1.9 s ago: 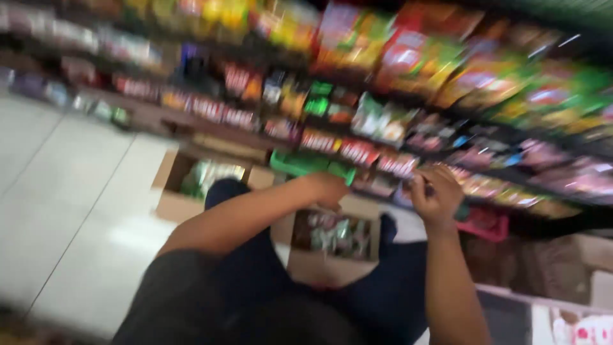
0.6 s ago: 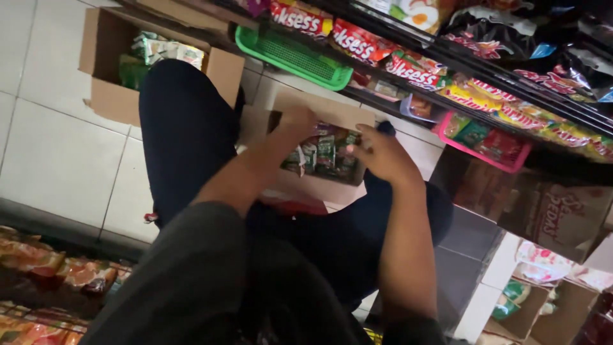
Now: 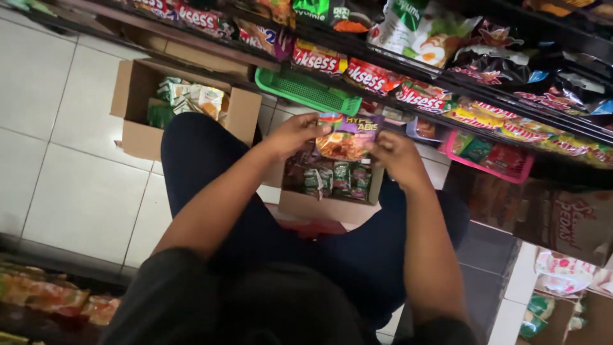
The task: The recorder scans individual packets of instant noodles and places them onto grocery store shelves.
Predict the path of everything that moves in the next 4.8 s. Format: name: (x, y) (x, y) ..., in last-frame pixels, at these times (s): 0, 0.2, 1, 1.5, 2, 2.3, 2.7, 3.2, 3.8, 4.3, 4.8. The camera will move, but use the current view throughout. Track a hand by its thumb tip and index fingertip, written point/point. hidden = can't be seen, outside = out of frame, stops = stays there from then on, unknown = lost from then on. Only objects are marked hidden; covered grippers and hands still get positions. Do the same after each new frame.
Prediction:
purple Indomie Hype Abis noodle packet: (347, 137) (356, 131) (357, 125) (359, 119) (316, 140) (326, 126) (338, 109) (333, 120) (338, 127) (346, 141) (348, 132)
black handheld barcode scanner: outside outside outside outside outside outside outside (334, 175) (376, 146) (395, 143) (392, 143)
left hand: (328, 130)/(331, 126) (330, 137)/(337, 125) (327, 116)/(326, 123) (322, 111)/(333, 113) (308, 100)/(322, 99) (299, 103)/(309, 91) (325, 116)/(335, 115) (327, 144)/(324, 110) (321, 140)/(328, 119) (327, 139)/(334, 122) (332, 138)/(322, 96)
right hand: (365, 147)/(366, 147) (378, 139)/(378, 139) (375, 135)/(375, 128) (361, 144)/(375, 127) (221, 72)/(230, 48) (152, 10)/outside (185, 39)/(189, 6) (336, 189)/(344, 173) (366, 162)/(380, 150) (375, 158)/(390, 148) (374, 154)/(385, 147)

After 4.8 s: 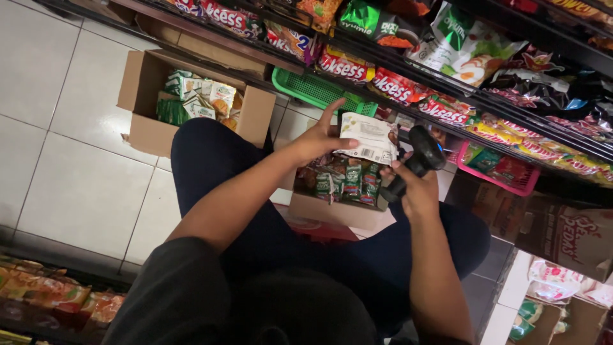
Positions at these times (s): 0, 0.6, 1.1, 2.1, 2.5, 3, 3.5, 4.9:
purple Indomie Hype Abis noodle packet: (368, 138) (370, 141) (354, 115) (349, 125) (341, 153) (339, 155) (350, 151) (385, 136)
black handheld barcode scanner: (421, 156) (428, 154) (392, 159) (388, 158) (376, 175) (374, 176) (385, 147) outside
left hand: (354, 145)/(344, 100) (354, 157)/(360, 121) (344, 142)/(339, 101) (336, 141)/(343, 104) (331, 157)/(346, 134) (330, 159)/(346, 134) (344, 166)/(355, 133) (357, 151)/(347, 111)
right hand: (395, 163)/(406, 156) (400, 161)/(414, 154) (378, 173)/(382, 173) (385, 177)/(396, 155) (391, 180)/(378, 166) (385, 180)/(375, 167) (384, 163)/(390, 153) (290, 129)/(297, 106)

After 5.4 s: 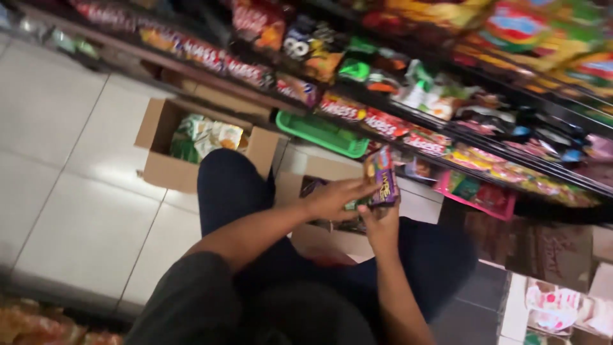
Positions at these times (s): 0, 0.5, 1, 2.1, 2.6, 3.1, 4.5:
purple Indomie Hype Abis noodle packet: (381, 178) (385, 197) (434, 215) hidden hidden hidden outside
left hand: (361, 212)/(380, 183) (369, 196)/(365, 164) (403, 196)/(406, 187) outside outside outside outside
right hand: (361, 206)/(386, 179) (398, 211)/(398, 199) (427, 227)/(442, 199) outside unknown

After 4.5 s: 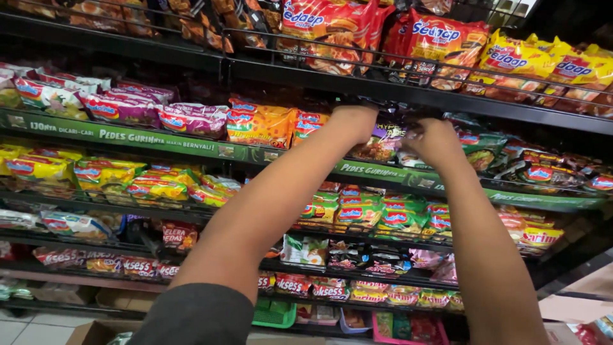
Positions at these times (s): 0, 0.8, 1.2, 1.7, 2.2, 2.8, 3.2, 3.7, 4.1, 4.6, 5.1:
purple Indomie Hype Abis noodle packet: (381, 140) (384, 141) (385, 142) (367, 124) (367, 124) hidden hidden hidden hidden hidden hidden
purple Indomie Hype Abis noodle packet: hidden hidden hidden hidden hidden hidden outside outside (291, 322) (278, 332) (304, 301)
left hand: (364, 134)/(368, 120) (365, 128)/(365, 124) (362, 127)/(361, 127) (369, 188)/(376, 164) outside outside/(259, 344) outside (273, 344)/outside (286, 327)/(287, 323) (282, 312)/(280, 303) (282, 303)/(281, 305)
right hand: (401, 141)/(407, 119) (387, 146)/(406, 125) (389, 146)/(405, 126) (417, 166)/(422, 157) outside outside/(326, 343) outside/(323, 340) (316, 343)/(318, 336) (308, 325)/(311, 300) (296, 326)/(298, 323) (325, 298)/(327, 297)

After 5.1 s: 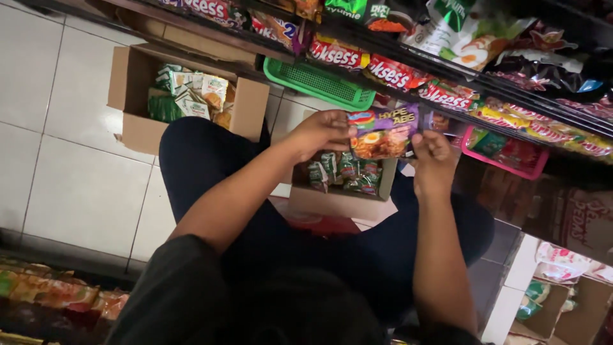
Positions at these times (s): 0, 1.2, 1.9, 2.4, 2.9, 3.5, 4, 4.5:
black handheld barcode scanner: outside outside outside (411, 174) (378, 158) (391, 159) (413, 151) (420, 154)
purple Indomie Hype Abis noodle packet: (383, 132) (307, 99) (337, 135) (344, 105) (343, 117) (343, 116) (355, 143) (373, 130)
left hand: (354, 130)/(350, 126) (291, 80)/(314, 84) (336, 100)/(355, 100) (340, 93)/(361, 96) (341, 115)/(346, 102) (337, 108)/(343, 103) (353, 127)/(351, 131) (348, 117)/(352, 114)
right hand: (414, 136)/(416, 134) (295, 133)/(295, 95) outside (383, 160)/(393, 155) (374, 175)/(383, 158) (381, 174)/(389, 160) (385, 162)/(400, 146) (391, 162)/(405, 149)

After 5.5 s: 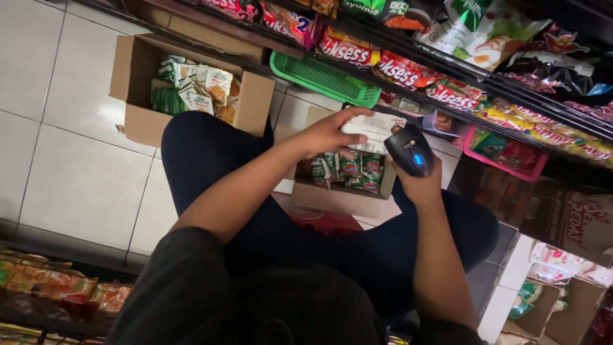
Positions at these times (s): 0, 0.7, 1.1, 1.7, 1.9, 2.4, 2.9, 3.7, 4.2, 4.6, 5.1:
black handheld barcode scanner: (410, 150) (391, 148) (393, 147) (380, 167) (379, 169) (386, 155) (386, 128) outside outside stops
purple Indomie Hype Abis noodle packet: (372, 131) (357, 104) (355, 103) (342, 147) (340, 149) (348, 139) (357, 123) (395, 86) (403, 98) (403, 154) (416, 152)
left hand: (364, 142)/(372, 112) (352, 130)/(355, 92) (356, 125)/(352, 93) (342, 137)/(349, 122) (340, 140)/(346, 129) (346, 135)/(347, 129) (354, 120)/(358, 103) (364, 91)/(359, 81) (379, 104)/(378, 75) (389, 167)/(391, 163) (387, 127)/(389, 131)
right hand: (390, 161)/(399, 148) (379, 159)/(378, 164) (379, 161)/(381, 162) (397, 180)/(380, 158) (395, 181)/(379, 160) (392, 171)/(395, 144) (381, 153)/(404, 124) outside (305, 107)/(309, 78) (381, 174)/(419, 145) (427, 161)/(429, 147)

